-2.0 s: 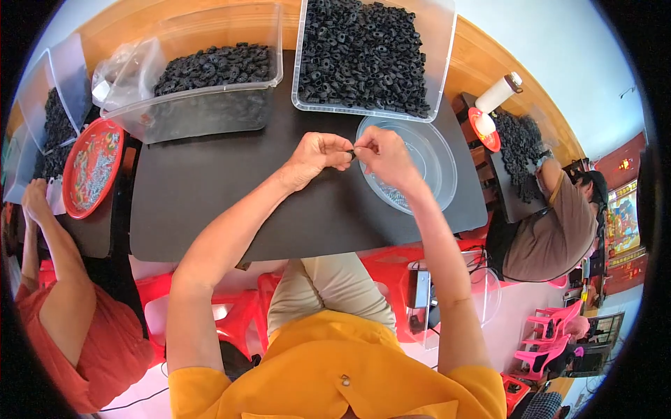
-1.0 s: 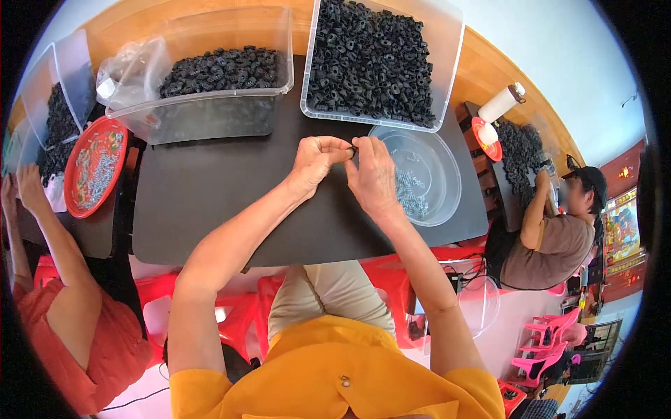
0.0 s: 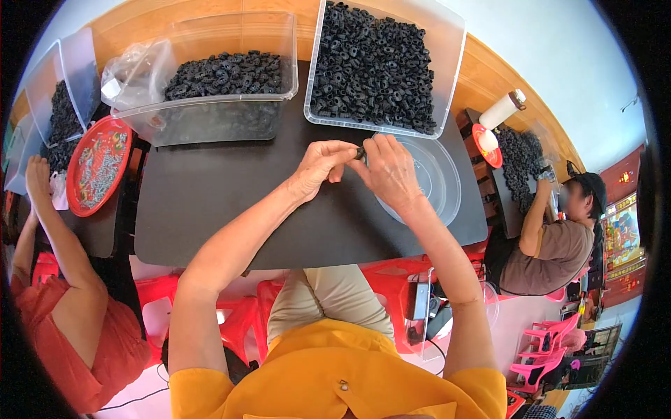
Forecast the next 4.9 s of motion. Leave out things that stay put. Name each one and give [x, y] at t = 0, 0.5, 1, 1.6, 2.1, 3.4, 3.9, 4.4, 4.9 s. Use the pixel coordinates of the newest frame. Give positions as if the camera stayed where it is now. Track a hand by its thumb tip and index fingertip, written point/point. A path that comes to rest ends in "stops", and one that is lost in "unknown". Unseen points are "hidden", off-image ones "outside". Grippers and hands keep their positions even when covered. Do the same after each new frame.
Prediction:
small black plastic part: [361, 153] [360, 156] [375, 149] hidden hidden hidden hidden hidden hidden
small black plastic part: hidden hidden hidden hidden [374, 87] [358, 163] stops
left hand: [355, 154]/[356, 154] [355, 156]/[356, 165] [354, 147]/[362, 160] [358, 158]/[363, 168] [358, 158]/[362, 168] [353, 161]/[358, 157] stops
right hand: [357, 160]/[370, 154] [358, 164]/[371, 159] [366, 161]/[381, 150] [390, 87]/[381, 79] [378, 92]/[374, 89] [399, 159]/[396, 154] [367, 169]/[369, 164] [370, 152]/[372, 148] [364, 78]/[365, 73]

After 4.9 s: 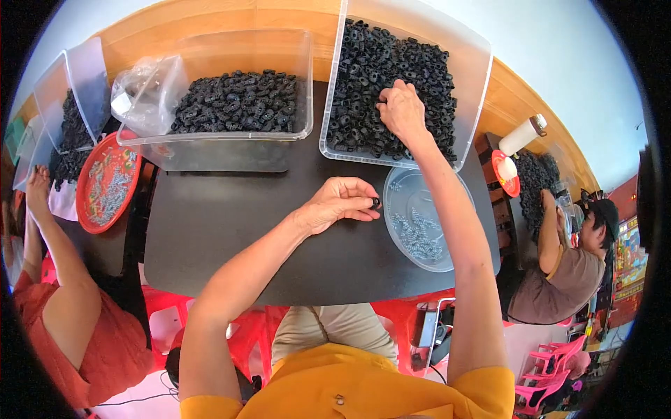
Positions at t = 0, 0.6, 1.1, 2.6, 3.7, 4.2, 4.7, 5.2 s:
small black plastic part: [375, 202] [375, 203] [374, 198] [374, 203] [360, 191] [327, 80] hidden hidden
left hand: [370, 200]/[374, 195] [370, 200]/[375, 197] [369, 196]/[374, 191] [372, 207]/[376, 202] [365, 200]/[371, 200] [367, 187]/[373, 190] [371, 196]/[376, 200] [372, 196]/[374, 200]
right hand: [383, 104]/[385, 98] [388, 108]/[388, 100] [401, 156]/[399, 150] [384, 200]/[384, 197] [371, 210]/[367, 202] [334, 91]/[333, 60] [407, 101]/[410, 101] [401, 99]/[401, 92]

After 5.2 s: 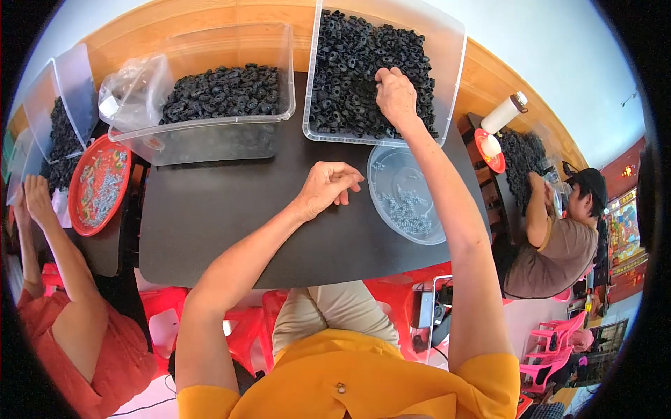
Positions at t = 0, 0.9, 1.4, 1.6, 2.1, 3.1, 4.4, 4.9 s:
right hand: [381, 84]/[381, 77] [393, 180]/[389, 170] [389, 172]/[383, 166] [394, 171]/[390, 166] [404, 176]/[404, 168] [373, 185]/[373, 177] [360, 81]/[347, 75] [360, 82]/[350, 75]

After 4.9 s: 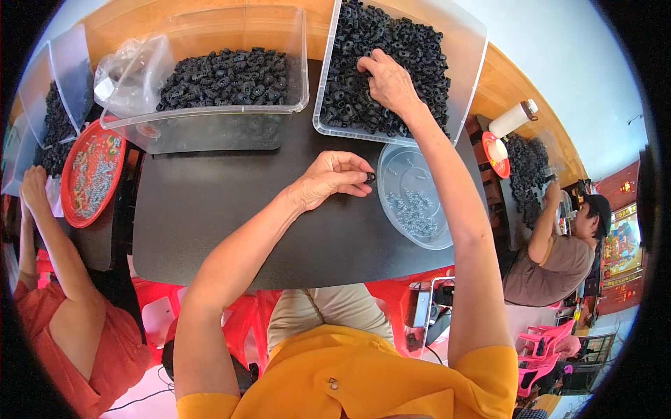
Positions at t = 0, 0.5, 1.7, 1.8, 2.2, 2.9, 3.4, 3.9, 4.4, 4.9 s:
right hand: [375, 74]/[365, 66] [397, 100]/[392, 93] [381, 177]/[384, 174] [379, 179]/[382, 176] [379, 177]/[378, 176] [364, 177]/[368, 166] [363, 174]/[369, 167] [363, 181]/[367, 166] [360, 179]/[373, 171] [370, 181]/[384, 167]

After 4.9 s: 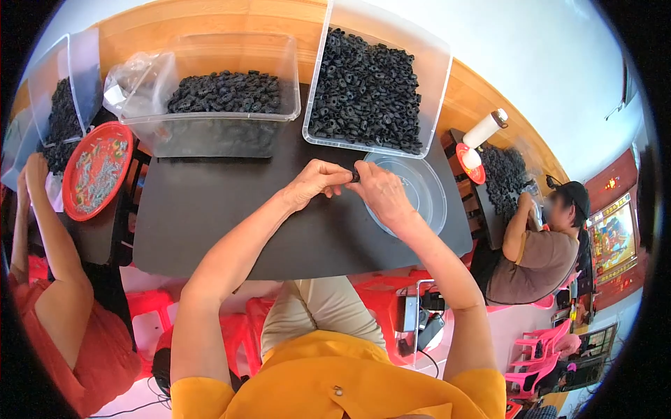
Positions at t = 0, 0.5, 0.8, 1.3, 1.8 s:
small black plastic part: [354, 175] [355, 176] [323, 40] hidden hidden
right hand: [351, 184]/[362, 171] [353, 185]/[366, 177] [351, 66]/[344, 27] [381, 254]/[385, 244] [352, 246]/[356, 245]

